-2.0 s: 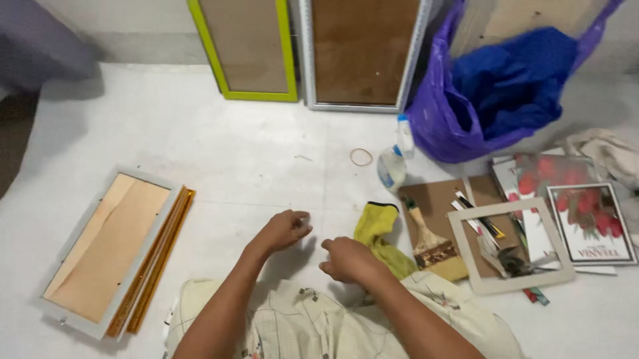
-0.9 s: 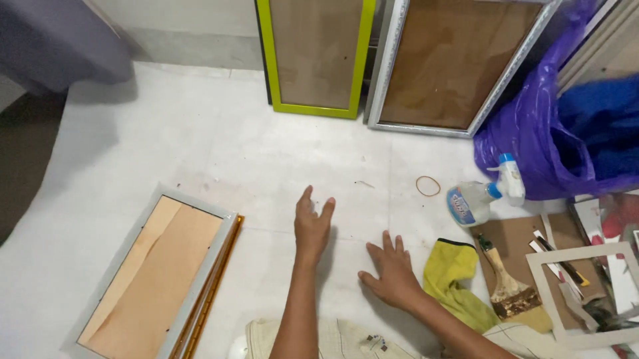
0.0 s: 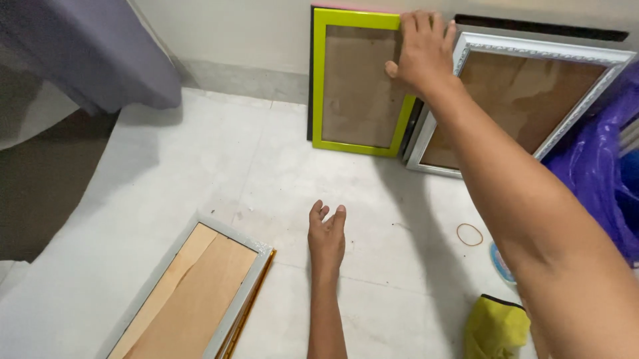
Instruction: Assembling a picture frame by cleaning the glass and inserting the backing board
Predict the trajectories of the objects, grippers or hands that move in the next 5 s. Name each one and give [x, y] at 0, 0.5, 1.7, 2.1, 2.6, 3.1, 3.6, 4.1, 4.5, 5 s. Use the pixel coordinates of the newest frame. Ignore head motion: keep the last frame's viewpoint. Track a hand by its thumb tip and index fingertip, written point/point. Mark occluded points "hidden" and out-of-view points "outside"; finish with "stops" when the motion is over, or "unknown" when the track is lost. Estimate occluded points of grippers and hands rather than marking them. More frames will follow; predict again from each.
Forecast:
lime green picture frame with cream back: [362, 85] [361, 115] [384, 315] [392, 303] [418, 307] [432, 318] [414, 311] [417, 319] stops
brown backing board: [362, 87] [361, 117] [384, 315] [392, 303] [418, 307] [432, 318] [414, 311] [417, 319] stops
yellow cloth with black trim: [495, 329] [495, 329] [495, 329] [495, 329] outside outside stops
left hand: [341, 209]/[320, 204] [309, 202]/[317, 201] [332, 315]/[312, 285] [350, 326]/[341, 318] [386, 339]/[380, 333] [410, 331]/[397, 324] [350, 294]/[331, 287] [356, 298]/[336, 306] [350, 294]/[338, 293] [349, 295]/[339, 292]
right hand: [393, 64]/[407, 13] [407, 94]/[414, 81] outside/[464, 341] [483, 328]/[478, 293] [556, 336]/[549, 330] [519, 339]/[515, 321] [491, 317]/[485, 308] [496, 328]/[492, 313] [490, 331]/[486, 325] [480, 330]/[485, 325]

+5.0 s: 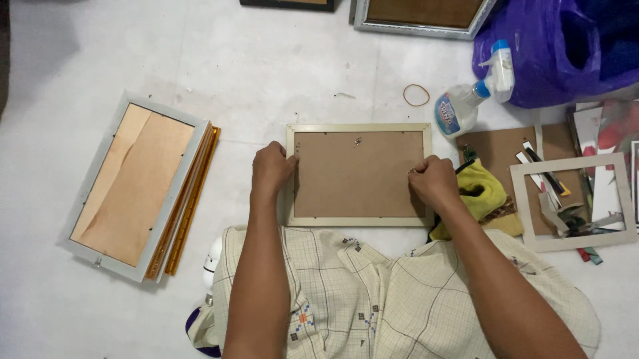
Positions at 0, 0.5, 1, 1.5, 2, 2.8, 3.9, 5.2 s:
left hand: [292, 159]/[284, 158] [294, 156]/[284, 159] [293, 155]/[284, 161] [294, 155]/[285, 160] [295, 155]/[286, 157] [327, 132]/[324, 127] [294, 140]/[280, 133] [294, 156]/[282, 156]

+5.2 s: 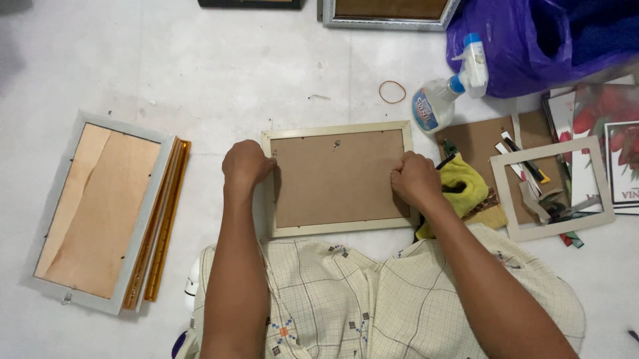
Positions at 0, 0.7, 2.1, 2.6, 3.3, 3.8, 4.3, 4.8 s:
brown backing board: [339, 178] [339, 178] [341, 179] [344, 181] [346, 135] [272, 85] [240, 65] [242, 71]
left hand: [271, 163]/[258, 163] [275, 163]/[260, 160] [275, 165]/[261, 159] [277, 164]/[262, 159] [267, 154]/[270, 156] [206, 119]/[202, 125] [197, 110]/[198, 114] [201, 111]/[205, 118]
right hand: [396, 174]/[400, 172] [399, 171]/[394, 168] [400, 162]/[405, 154] [401, 155]/[407, 153] [435, 127]/[432, 121] [445, 109]/[423, 118] [430, 112]/[408, 124] [434, 110]/[418, 121]

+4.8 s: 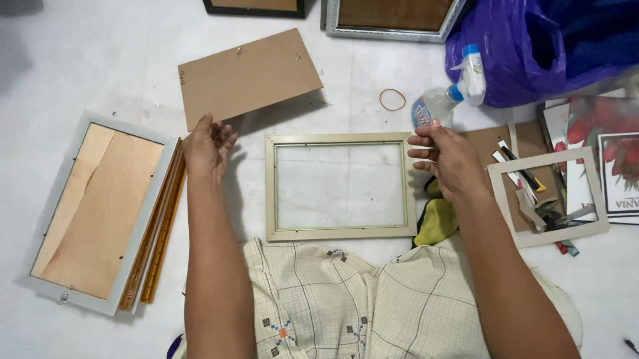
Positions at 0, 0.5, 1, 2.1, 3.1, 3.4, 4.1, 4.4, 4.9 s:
yellow cloth with black trim: [436, 218] [436, 218] [520, 235] [399, 228] [388, 215] [380, 216] [387, 219] [377, 208] [389, 223]
left hand: [208, 116]/[211, 124] [277, 125]/[274, 125] [392, 247]/[383, 230] [386, 214]/[381, 209] [370, 206]/[369, 193] [355, 193]/[355, 188] [364, 206]/[337, 160] [349, 203]/[320, 151] [346, 185]/[351, 190]
right hand: [437, 120]/[420, 130] [496, 167]/[496, 167] [538, 174]/[522, 174] [400, 214]/[402, 208] [426, 175]/[419, 180] [414, 189]/[405, 179] [410, 206]/[421, 149] [408, 212]/[406, 174] [428, 177]/[419, 172]

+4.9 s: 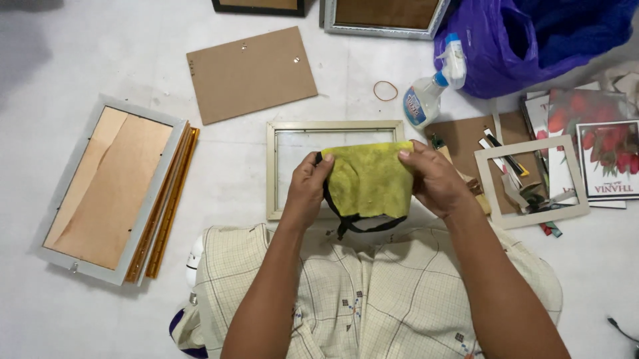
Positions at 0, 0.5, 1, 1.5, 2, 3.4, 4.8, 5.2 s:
yellow cloth with black trim: [366, 183] [364, 180] [366, 170] [363, 162] [357, 179] [359, 184] [366, 178] [366, 180]
left hand: [331, 155]/[336, 162] [350, 170]/[336, 166] [352, 180]/[344, 151] [352, 183]/[359, 159] [352, 165]/[343, 155] [347, 180]/[344, 175] [294, 152]/[288, 135] [289, 131]/[289, 129]
right hand: [403, 153]/[396, 151] [368, 182]/[392, 180] [370, 178]/[375, 161] [357, 160]/[356, 154] [358, 188]/[361, 177] [364, 203]/[366, 196] [372, 196]/[382, 191] [372, 197]/[382, 191]

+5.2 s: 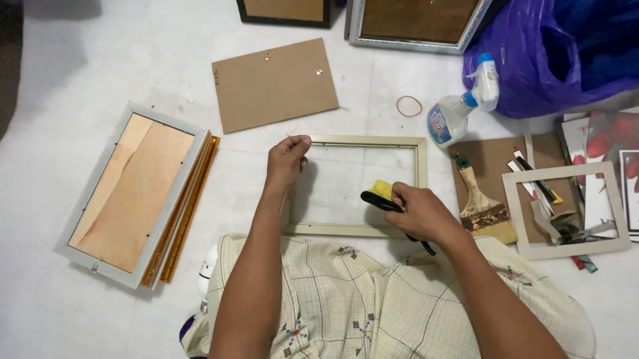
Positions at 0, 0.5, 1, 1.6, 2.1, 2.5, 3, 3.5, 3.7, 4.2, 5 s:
yellow cloth with black trim: [384, 198] [383, 199] [383, 199] [384, 197] [382, 195] [378, 197] [380, 192] [330, 206] [325, 170] [322, 166] [325, 180]
left hand: [309, 142]/[308, 140] [271, 135]/[272, 137] [281, 146]/[279, 140] [306, 177]/[293, 156] [249, 132]/[245, 147] [284, 170]/[284, 146] [292, 184]/[260, 151] [289, 174]/[264, 155] stops
right hand: [390, 217]/[401, 212] [389, 217]/[400, 212] [390, 216]/[401, 212] [389, 215]/[401, 210] [385, 214]/[400, 208] [381, 215]/[396, 210] [390, 205]/[377, 184] [327, 214]/[312, 213] [323, 175]/[318, 173] [326, 168]/[317, 170] [328, 181]/[320, 180]

